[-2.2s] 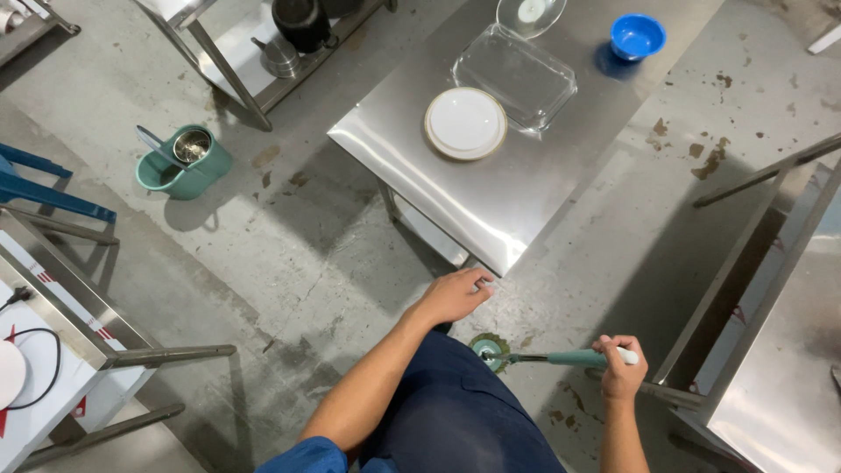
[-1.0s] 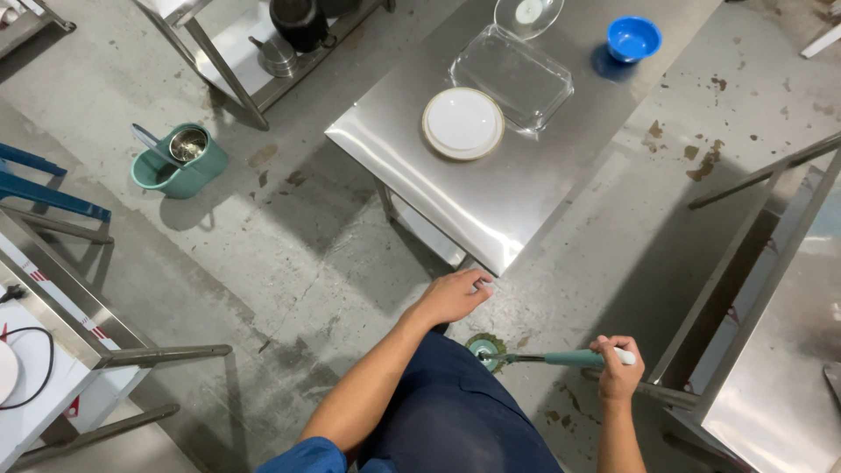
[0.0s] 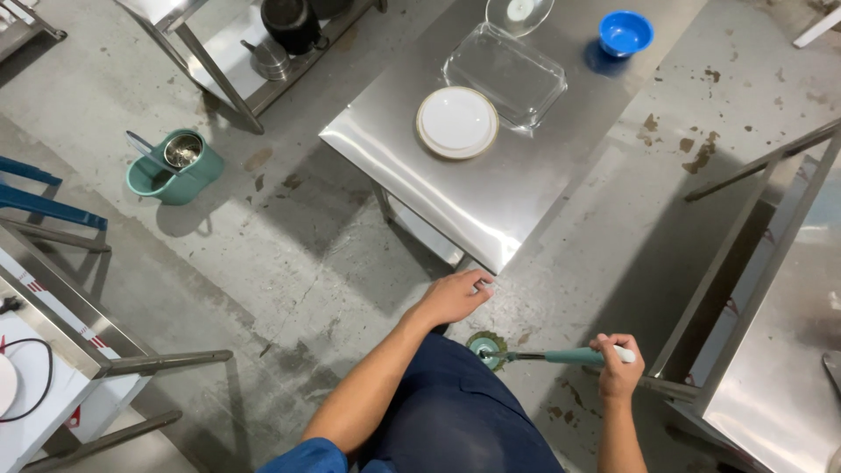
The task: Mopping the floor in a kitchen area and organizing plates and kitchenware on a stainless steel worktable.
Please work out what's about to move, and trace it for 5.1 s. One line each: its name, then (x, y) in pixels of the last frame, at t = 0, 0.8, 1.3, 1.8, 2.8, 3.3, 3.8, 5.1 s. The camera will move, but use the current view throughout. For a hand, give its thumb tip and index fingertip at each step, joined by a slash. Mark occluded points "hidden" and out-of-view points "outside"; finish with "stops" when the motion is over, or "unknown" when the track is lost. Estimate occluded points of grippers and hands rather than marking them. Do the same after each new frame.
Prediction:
left hand: (491, 292)/(489, 282) (495, 298)/(494, 287) (496, 298)/(495, 287) (499, 297)/(498, 288) (500, 305)/(498, 295) (500, 310)/(500, 300) (498, 309)/(497, 300) (507, 316)/(507, 306)
right hand: (603, 338)/(608, 342) (598, 339)/(602, 345) (598, 339)/(602, 344) (599, 343)/(602, 349) (598, 350)/(601, 356) (598, 355)/(602, 360) (597, 354)/(600, 360) (603, 362)/(607, 368)

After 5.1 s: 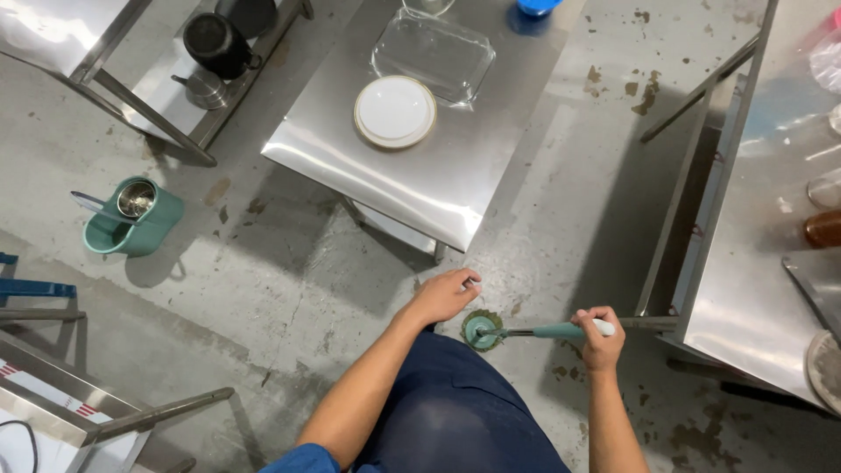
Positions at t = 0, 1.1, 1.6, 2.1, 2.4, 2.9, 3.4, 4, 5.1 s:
teal spin mop: (527, 332) (530, 331) (532, 332) (534, 333) (532, 332) (534, 339) (541, 350) (548, 338) (584, 324)
left hand: (478, 289)/(477, 279) (484, 286)/(483, 277) (502, 284)/(502, 276) (502, 283)/(503, 274) (497, 283)/(496, 274) (510, 296)/(510, 286) (521, 312)/(521, 301) (553, 318)/(553, 303) (549, 259)/(552, 258)
right hand: (582, 313)/(587, 317) (586, 313)/(591, 316) (582, 315)/(587, 319) (591, 318)/(595, 322) (587, 316)/(591, 319) (588, 330)/(592, 335) (596, 346)/(599, 349) (595, 318)/(601, 322) (635, 346)/(630, 355)

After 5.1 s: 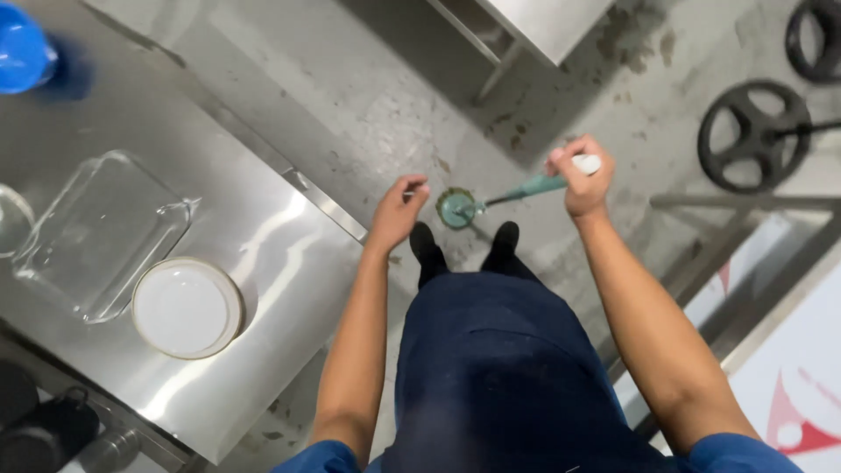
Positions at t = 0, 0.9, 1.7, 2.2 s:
teal spin mop: (514, 196) (590, 284) (605, 359) (596, 334)
left hand: (426, 191)/(424, 182) (574, 242)/(575, 246) (562, 272)/(559, 270) (560, 257)/(553, 251)

